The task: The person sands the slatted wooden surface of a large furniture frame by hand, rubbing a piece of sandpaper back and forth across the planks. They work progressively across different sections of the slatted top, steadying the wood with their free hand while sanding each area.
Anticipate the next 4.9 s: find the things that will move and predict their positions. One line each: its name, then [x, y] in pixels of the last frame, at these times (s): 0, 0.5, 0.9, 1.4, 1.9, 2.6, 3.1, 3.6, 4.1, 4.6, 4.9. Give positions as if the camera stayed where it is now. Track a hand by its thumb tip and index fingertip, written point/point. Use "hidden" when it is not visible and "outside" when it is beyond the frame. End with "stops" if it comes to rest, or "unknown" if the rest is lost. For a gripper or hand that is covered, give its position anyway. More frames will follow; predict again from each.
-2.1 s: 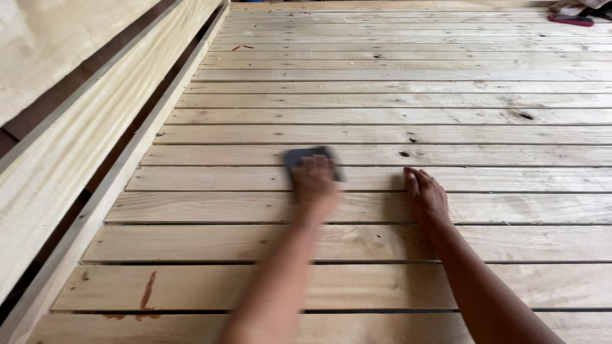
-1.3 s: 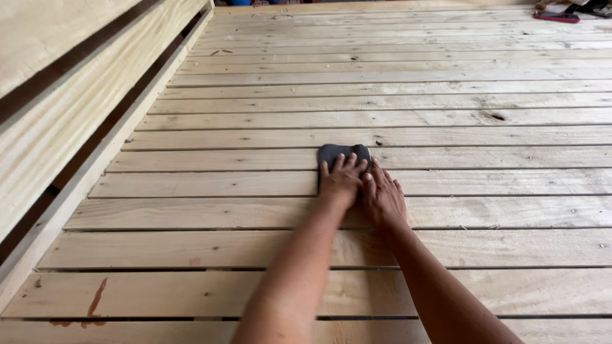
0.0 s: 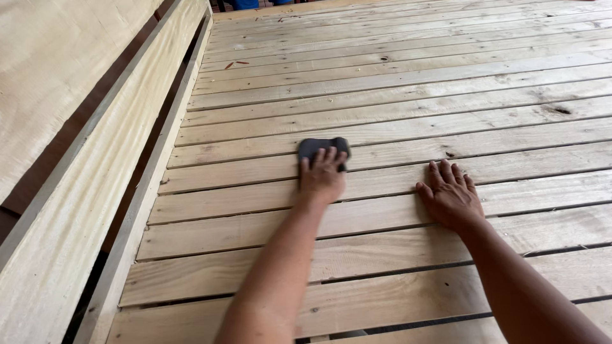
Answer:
dark gray folded sandpaper: [322, 158] [287, 151] [201, 155] [249, 142] [234, 152] [201, 139] [237, 137] [209, 140] [290, 133] [328, 126] [199, 140]
left hand: [340, 165]/[339, 144] [311, 153]/[306, 132] [228, 155]/[221, 131] [273, 150]/[270, 129] [257, 161]/[252, 141] [225, 142]/[218, 125] [263, 141]/[254, 121] [234, 141]/[228, 127] [309, 140]/[299, 117] [342, 127]/[342, 112] [227, 137]/[217, 124]
right hand: [418, 183]/[434, 160] [391, 179]/[402, 155] [370, 173]/[388, 148] [349, 172]/[365, 146] [349, 177]/[361, 150] [352, 176]/[363, 151] [351, 174]/[359, 151] [359, 173]/[370, 150] [359, 172]/[369, 150] [354, 173]/[362, 151] [353, 173]/[362, 150]

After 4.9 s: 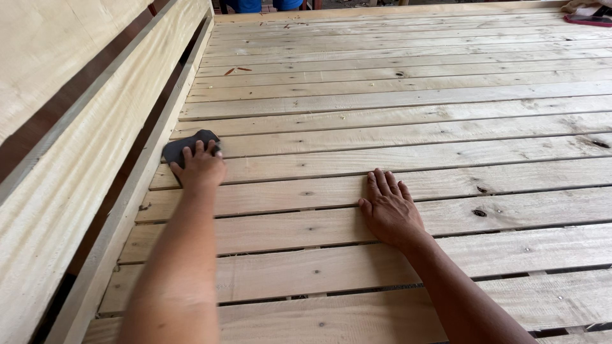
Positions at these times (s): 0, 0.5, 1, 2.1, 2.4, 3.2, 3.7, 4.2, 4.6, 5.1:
dark gray folded sandpaper: [191, 152] [221, 160] [306, 174] [198, 181] [197, 181] [194, 185] [196, 177] [204, 166] [288, 157] [338, 157]
left hand: [223, 151]/[212, 134] [241, 165]/[239, 143] [319, 190]/[321, 172] [220, 188]/[216, 169] [219, 186]/[217, 166] [220, 191]/[215, 170] [219, 191]/[213, 171] [232, 172]/[222, 151] [305, 164]/[301, 141] [352, 168]/[354, 148]
right hand: [362, 198]/[372, 172] [361, 198]/[372, 172] [358, 197]/[371, 170] [360, 196]/[373, 170] [361, 197]/[374, 171] [362, 196]/[373, 170] [362, 196]/[373, 170] [359, 195]/[371, 170] [374, 191]/[387, 169] [373, 192]/[384, 168]

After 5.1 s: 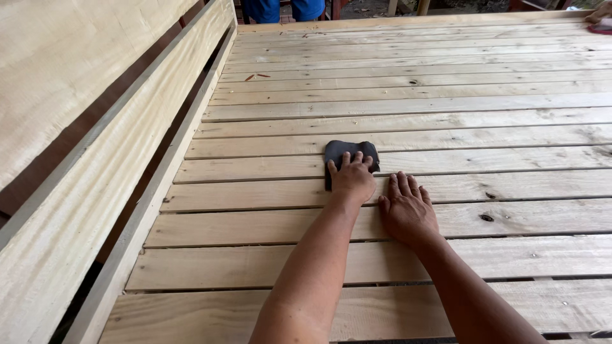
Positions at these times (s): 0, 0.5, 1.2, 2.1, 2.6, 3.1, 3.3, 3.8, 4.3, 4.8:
dark gray folded sandpaper: [350, 161] [285, 157] [352, 155] [370, 170] [433, 177] [302, 167] [399, 189] [405, 166] [419, 202] [428, 215]
left hand: [363, 172]/[366, 153] [303, 165]/[294, 142] [371, 167]/[370, 148] [383, 183]/[388, 161] [448, 199]/[451, 174] [321, 184]/[319, 158] [418, 212]/[417, 183] [422, 185]/[420, 160] [432, 230]/[439, 199] [439, 253]/[445, 224]
right hand: [383, 196]/[396, 174] [384, 196]/[396, 174] [398, 204]/[391, 178] [490, 209]/[499, 191] [490, 210]/[502, 192] [482, 207]/[494, 190] [478, 206]/[491, 188] [466, 205]/[479, 188] [463, 205]/[470, 185] [470, 232]/[476, 202]

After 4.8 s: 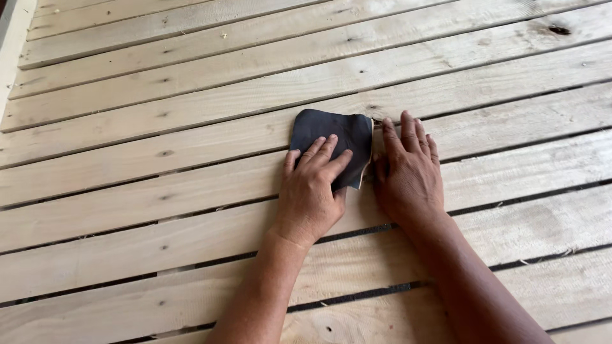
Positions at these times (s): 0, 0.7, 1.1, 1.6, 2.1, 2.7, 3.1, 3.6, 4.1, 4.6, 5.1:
dark gray folded sandpaper: [330, 146] [297, 141] [289, 91] [297, 108] [204, 96] [218, 98] [105, 136] [129, 125] [217, 68] [229, 69] [248, 74]
left hand: [343, 187]/[348, 153] [331, 172]/[312, 128] [319, 114]/[305, 76] [323, 136]/[315, 95] [238, 105]/[212, 74] [237, 112]/[229, 79] [152, 132]/[124, 111] [154, 125]/[140, 101] [230, 82]/[229, 50] [247, 90]/[244, 55] [259, 95]/[245, 60]
right hand: [380, 156]/[389, 118] [371, 120]/[382, 84] [375, 134]/[382, 102] [380, 148]/[387, 115] [330, 121]/[337, 91] [310, 111]/[327, 83] [316, 112]/[329, 85] [319, 112]/[333, 86] [319, 113]/[333, 87] [281, 102]/[286, 72] [264, 96]/[277, 66]

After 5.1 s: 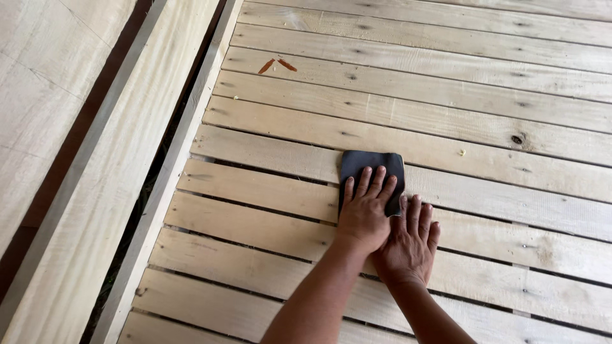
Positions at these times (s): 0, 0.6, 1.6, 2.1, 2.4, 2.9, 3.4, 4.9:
dark gray folded sandpaper: [371, 181] [363, 162] [293, 163] [298, 159] [304, 181] [313, 187] [305, 185] [302, 179]
left hand: [373, 204]/[375, 168] [363, 188]/[380, 158] [309, 181]/[305, 147] [314, 182]/[315, 147] [318, 206]/[320, 171] [329, 210]/[328, 173] [318, 211]/[321, 175] [313, 205]/[317, 174]

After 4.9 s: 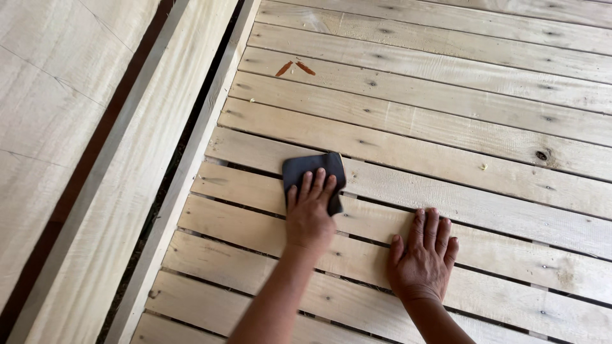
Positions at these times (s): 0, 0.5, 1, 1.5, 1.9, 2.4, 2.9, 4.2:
dark gray folded sandpaper: [314, 183] [374, 181] [344, 175] [303, 159] [444, 188] [502, 212] [401, 190] [371, 190]
left hand: [324, 209]/[329, 178] [388, 214]/[390, 182] [357, 196]/[365, 164] [333, 178]/[328, 151] [440, 209]/[469, 186] [513, 243]/[521, 208] [412, 219]/[417, 185] [382, 218]/[389, 180]
right hand: [398, 235]/[426, 208] [395, 231]/[419, 205] [524, 279]/[569, 264] [506, 275]/[551, 259] [502, 274]/[548, 258] [500, 278]/[548, 258] [498, 276]/[544, 260] [500, 272]/[546, 258]

